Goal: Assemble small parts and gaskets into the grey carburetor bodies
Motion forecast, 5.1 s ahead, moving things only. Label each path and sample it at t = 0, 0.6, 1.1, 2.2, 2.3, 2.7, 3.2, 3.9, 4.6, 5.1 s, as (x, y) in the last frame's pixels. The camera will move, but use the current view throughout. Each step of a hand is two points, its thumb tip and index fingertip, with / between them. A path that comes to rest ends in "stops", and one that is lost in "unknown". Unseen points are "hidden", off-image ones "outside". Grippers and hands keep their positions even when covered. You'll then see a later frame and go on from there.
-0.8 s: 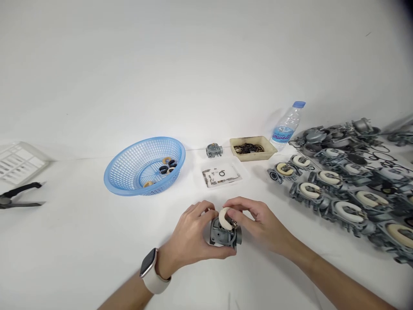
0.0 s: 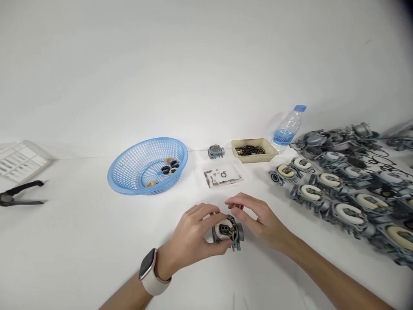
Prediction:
left hand: (228, 239)/(230, 220) (231, 239)/(227, 219) (231, 240)/(229, 224) (238, 246)/(224, 225) (237, 246)/(225, 225) (233, 242)/(227, 225) (232, 240)/(228, 222) (236, 242)/(227, 222) (234, 239)/(228, 220) (233, 243)/(229, 220)
right hand: (233, 209)/(225, 207) (234, 211)/(227, 216) (231, 201)/(227, 206) (227, 177)/(227, 176) (232, 176)/(230, 177) (236, 219)/(236, 219) (231, 217)/(232, 217) (241, 236)/(231, 220) (239, 232)/(230, 219) (240, 230)/(232, 223)

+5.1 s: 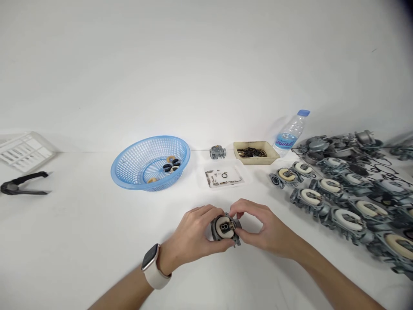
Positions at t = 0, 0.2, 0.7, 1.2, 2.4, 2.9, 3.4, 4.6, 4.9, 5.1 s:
left hand: (231, 241)/(228, 219) (231, 241)/(229, 221) (228, 238)/(232, 220) (231, 245)/(229, 222) (234, 247)/(231, 221) stops
right hand: (239, 229)/(231, 221) (239, 229)/(231, 221) (239, 231)/(229, 223) (241, 233)/(229, 221) (241, 234)/(225, 219) (238, 226)/(226, 211) (240, 228)/(228, 209) (239, 227)/(226, 213) (238, 225)/(226, 216) (239, 226)/(226, 216)

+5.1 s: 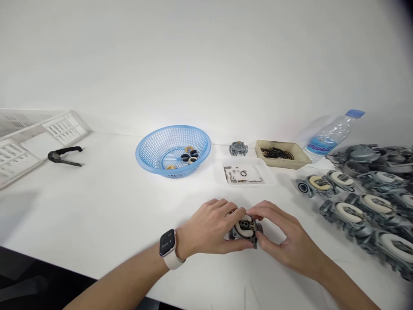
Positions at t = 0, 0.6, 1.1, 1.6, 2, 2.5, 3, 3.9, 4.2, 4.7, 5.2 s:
left hand: (256, 249)/(246, 217) (255, 250)/(253, 215) (255, 251)/(253, 217) (255, 249)/(251, 218) (257, 248)/(254, 215) (256, 249)/(255, 214) (256, 248)/(253, 216) (254, 246)/(250, 221) (255, 246)/(251, 219) (253, 245)/(250, 219) (253, 245)/(248, 223)
right hand: (260, 228)/(248, 216) (263, 237)/(247, 211) (263, 238)/(248, 212) (265, 240)/(249, 215) (264, 235)/(248, 214) (263, 235)/(249, 214) (263, 233)/(249, 213) (264, 239)/(250, 222) (263, 234)/(249, 217) (262, 237)/(248, 218) (261, 237)/(246, 218)

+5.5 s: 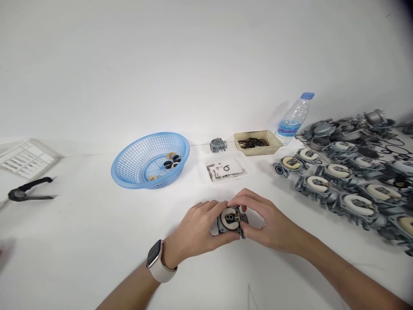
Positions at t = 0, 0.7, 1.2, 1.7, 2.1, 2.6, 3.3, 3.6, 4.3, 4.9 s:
right hand: (245, 222)/(229, 210) (246, 226)/(231, 218) (247, 226)/(231, 217) (246, 224)/(231, 216) (245, 224)/(230, 218) (245, 224)/(231, 217) (245, 224)/(232, 218) (245, 224)/(230, 218) (247, 226)/(231, 219) (244, 221)/(229, 211)

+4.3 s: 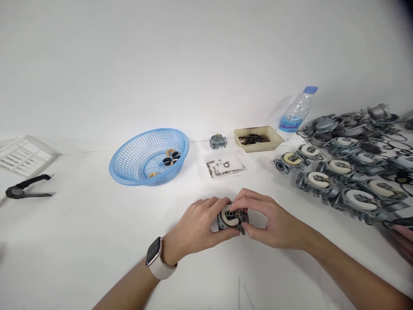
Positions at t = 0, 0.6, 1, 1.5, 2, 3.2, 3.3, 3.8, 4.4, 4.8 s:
left hand: (241, 233)/(232, 212) (241, 233)/(233, 208) (241, 233)/(232, 212) (240, 234)/(233, 209) (240, 233)/(232, 211) (240, 234)/(235, 204) stops
right hand: (248, 223)/(231, 215) (244, 218)/(230, 208) (245, 223)/(234, 217) (244, 217)/(229, 207) (244, 223)/(231, 212) (246, 219)/(230, 206) stops

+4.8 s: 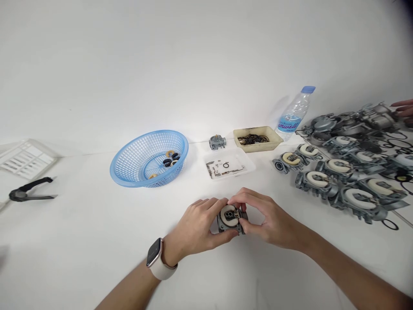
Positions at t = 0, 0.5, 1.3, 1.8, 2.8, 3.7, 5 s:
grey carburetor body: (232, 219) (232, 219) (232, 219) (232, 219) (232, 220) (232, 218) outside
white horseshoe-shaped float: (229, 215) (229, 216) (229, 215) (229, 215) (229, 216) (229, 215) outside
left hand: (236, 233)/(234, 207) (237, 233)/(233, 209) (236, 232)/(231, 210) (236, 232)/(232, 210) (236, 232)/(232, 209) (236, 232)/(232, 208) (216, 216)/(226, 207)
right hand: (244, 219)/(229, 207) (244, 219)/(230, 210) (245, 221)/(231, 216) (244, 219)/(231, 215) (245, 218)/(231, 214) (244, 219)/(232, 214) outside

